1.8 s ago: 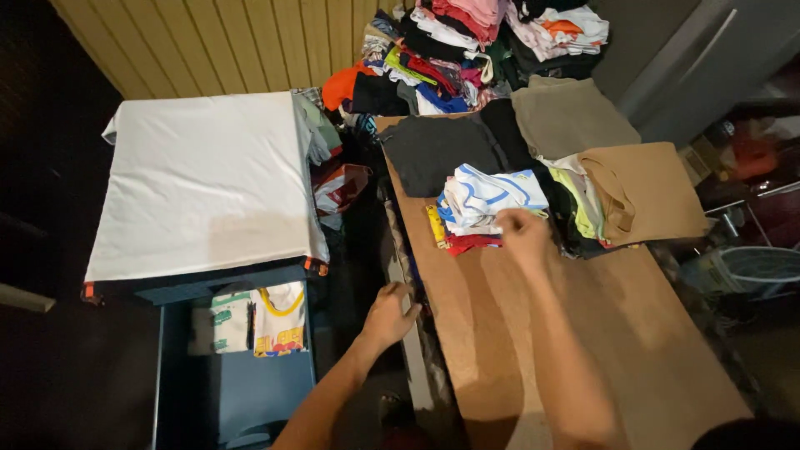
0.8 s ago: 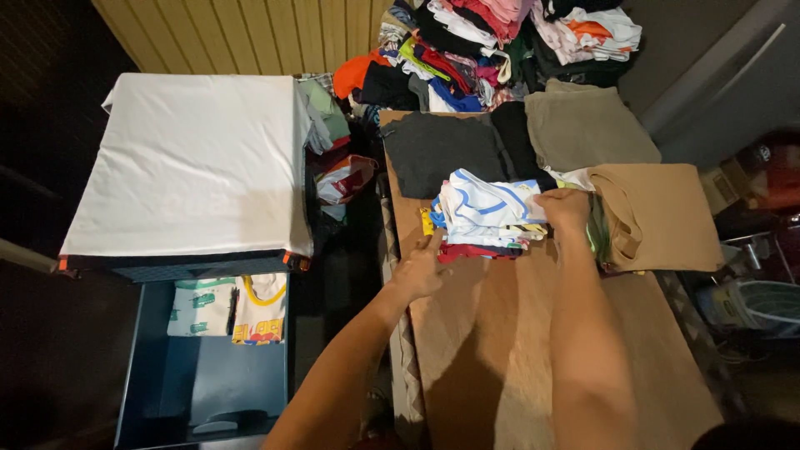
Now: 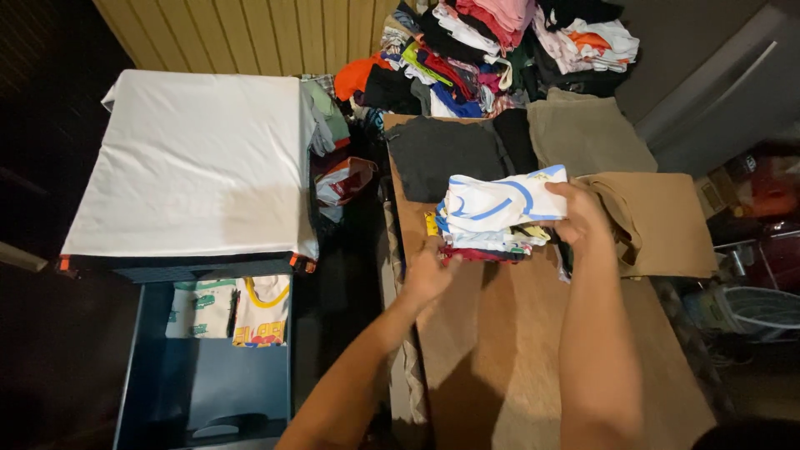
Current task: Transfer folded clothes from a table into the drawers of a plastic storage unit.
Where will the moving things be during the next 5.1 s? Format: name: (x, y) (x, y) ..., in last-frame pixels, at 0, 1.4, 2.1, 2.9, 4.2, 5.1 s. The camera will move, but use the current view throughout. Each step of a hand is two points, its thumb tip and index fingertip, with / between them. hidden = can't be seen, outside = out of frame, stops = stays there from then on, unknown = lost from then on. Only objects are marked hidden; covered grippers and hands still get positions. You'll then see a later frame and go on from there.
white shirt with thin blue trim: (505, 199) (305, 330) (207, 334) (213, 305) (205, 301) (206, 309)
left hand: (463, 260)/(446, 241) (274, 345)/(269, 284) (163, 363)/(151, 335) (157, 319)/(151, 298) (186, 343)/(169, 321) (404, 274)/(401, 258)
right hand: (547, 185)/(540, 179) (298, 316)/(296, 300) (181, 321)/(185, 301) (204, 287)/(213, 274) (197, 333)/(196, 305) (456, 229)/(464, 226)

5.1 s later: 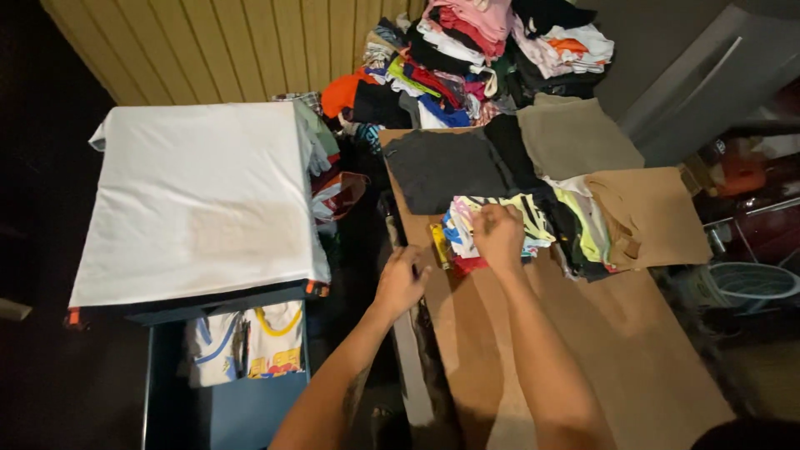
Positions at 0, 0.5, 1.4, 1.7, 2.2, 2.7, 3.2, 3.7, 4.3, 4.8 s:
yellow shirt with black and pink print: (515, 216) (496, 223) (487, 209) (468, 217) (410, 253) (276, 324) (171, 374) (176, 355) stops
left hand: (428, 268)/(422, 251) (454, 274)/(452, 232) (447, 207)/(462, 221) (444, 216)/(467, 220) (381, 270)/(391, 250) (223, 376)/(229, 342) (147, 416)/(145, 400) (155, 385)/(156, 376) (147, 382)/(139, 384) (227, 360)/(204, 364)
right hand: (475, 214)/(483, 211) (460, 223)/(470, 211) (492, 212)/(492, 204) (458, 250)/(458, 237) (441, 255)/(430, 244) (272, 320)/(279, 289) (160, 360)/(165, 334) (176, 330)/(177, 318) (190, 339)/(191, 338) (285, 331)/(283, 326)

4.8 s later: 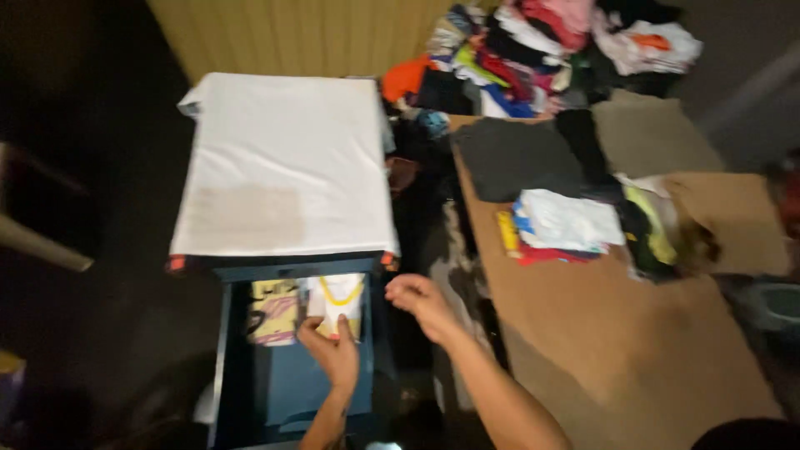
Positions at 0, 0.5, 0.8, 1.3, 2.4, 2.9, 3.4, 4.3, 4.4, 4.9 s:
plain white folded garment: (570, 221) (570, 221) (570, 221) (552, 217) (511, 244) (357, 372) (262, 393) (250, 329) (255, 324) (285, 320)
left hand: (338, 318)/(317, 320) (489, 269)/(478, 249) (531, 266)/(523, 223) (535, 263)/(533, 223) (459, 235)/(481, 213) (331, 342)/(357, 332) (239, 378)/(255, 364) (242, 337)/(233, 317) (245, 325)/(234, 305) (275, 308)/(276, 296)
right hand: (395, 292)/(391, 287) (572, 210)/(572, 208) (590, 205)/(599, 208) (584, 211)/(591, 210) (561, 265)/(551, 239) (391, 344)/(366, 340) (282, 369)/(279, 358) (268, 321)/(272, 306) (276, 310)/(280, 294) (307, 315)/(311, 302)

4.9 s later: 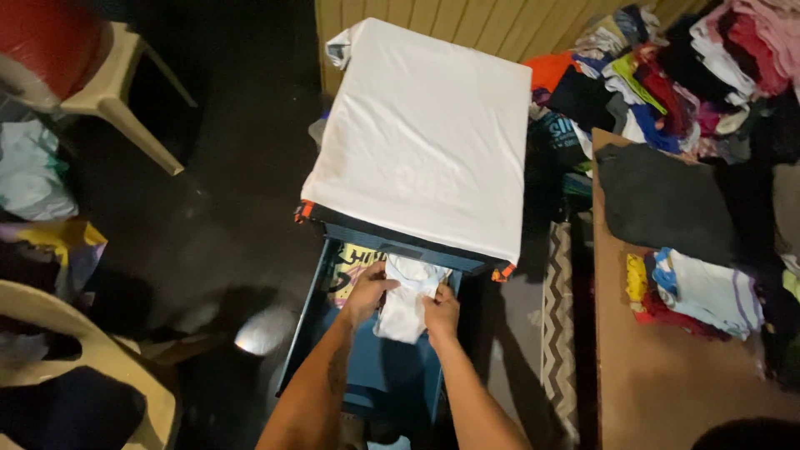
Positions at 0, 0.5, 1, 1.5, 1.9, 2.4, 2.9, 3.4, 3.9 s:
plain white folded garment: (406, 297) (418, 294) (416, 296) (423, 295) (414, 301) (423, 300) (448, 314) (457, 311) (461, 306)
white shirt with purple trim: (710, 291) (710, 291) (710, 291) (710, 291) (710, 291) (710, 291) (710, 291) (710, 291) (738, 290)
left hand: (398, 282)/(400, 270) (414, 274)/(410, 259) (406, 263)/(407, 254) (417, 283)/(419, 276) (416, 268)/(416, 258) (411, 261)/(412, 261) (464, 305)/(448, 278) (470, 315)/(449, 306) (658, 352)/(641, 340)
right hand: (421, 296)/(426, 283) (424, 303)/(448, 282) (408, 307)/(436, 288) (408, 311)/(431, 289) (408, 309)/(436, 279) (413, 323)/(441, 292) (574, 339)/(573, 322) (739, 304)/(775, 292) (738, 287)/(742, 282)

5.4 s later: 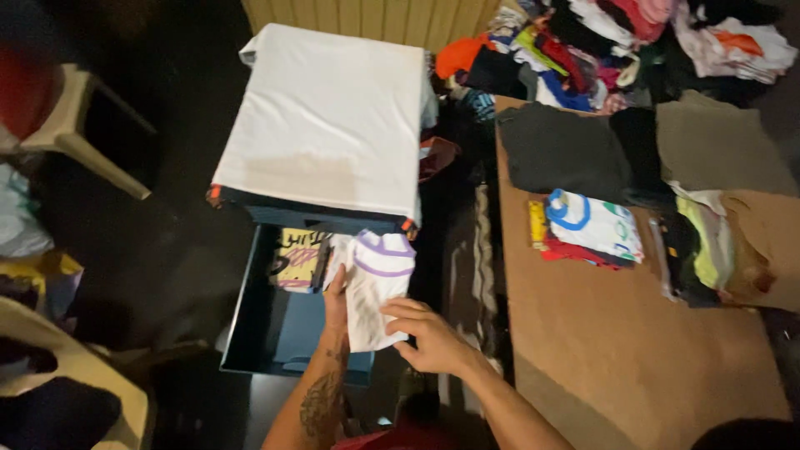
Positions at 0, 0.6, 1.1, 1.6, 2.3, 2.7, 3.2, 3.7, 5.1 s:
yellow shirt with black and pink print: (298, 259) (298, 259) (298, 259) (298, 259) (298, 259) (301, 261) (306, 290) (296, 328) (303, 339)
white shirt with purple trim: (379, 289) (334, 281) (341, 279) (352, 274) stops
left hand: (343, 266)/(370, 259) (324, 264)/(328, 254) (335, 254)/(342, 248) (347, 239)/(350, 232) (302, 287)/(307, 258) (290, 285)/(297, 268) (310, 326)/(306, 305) (265, 320)/(270, 314) (282, 348)/(261, 337)
right hand: (398, 345)/(392, 336) (352, 321)/(344, 313) (350, 330)/(344, 310) (349, 306)/(345, 282) (330, 316)/(332, 272) (338, 312)/(342, 274) (310, 298)/(310, 292) (305, 328)/(298, 321) (331, 346)/(343, 338)

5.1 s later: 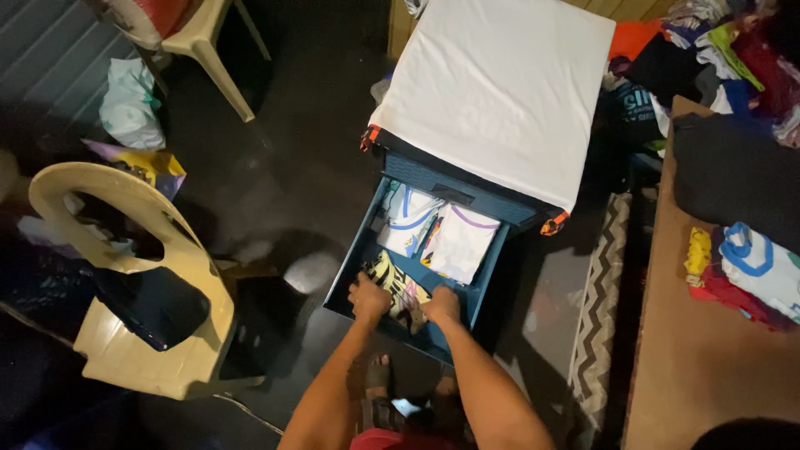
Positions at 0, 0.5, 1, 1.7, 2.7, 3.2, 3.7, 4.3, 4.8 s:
white space-print shirt with blue collar: (762, 269) (762, 269) (762, 269) (762, 269) (713, 282) (516, 318) (406, 268) (388, 221) (388, 217)
left hand: (381, 293)/(360, 276) (378, 293)/(362, 284) (482, 258)/(473, 234) (648, 285)/(664, 259) (686, 277)/(708, 263) (508, 310)/(514, 293) (394, 281)/(391, 253) (363, 236)/(367, 218) (367, 224)/(361, 205)
right hand: (421, 305)/(431, 300) (427, 291)/(421, 280) (520, 284)/(522, 278) (790, 285)/(796, 298) (730, 318)/(727, 290) (579, 301)/(544, 297) (417, 252)/(416, 237) (403, 221)/(402, 212) (416, 201)/(420, 200)

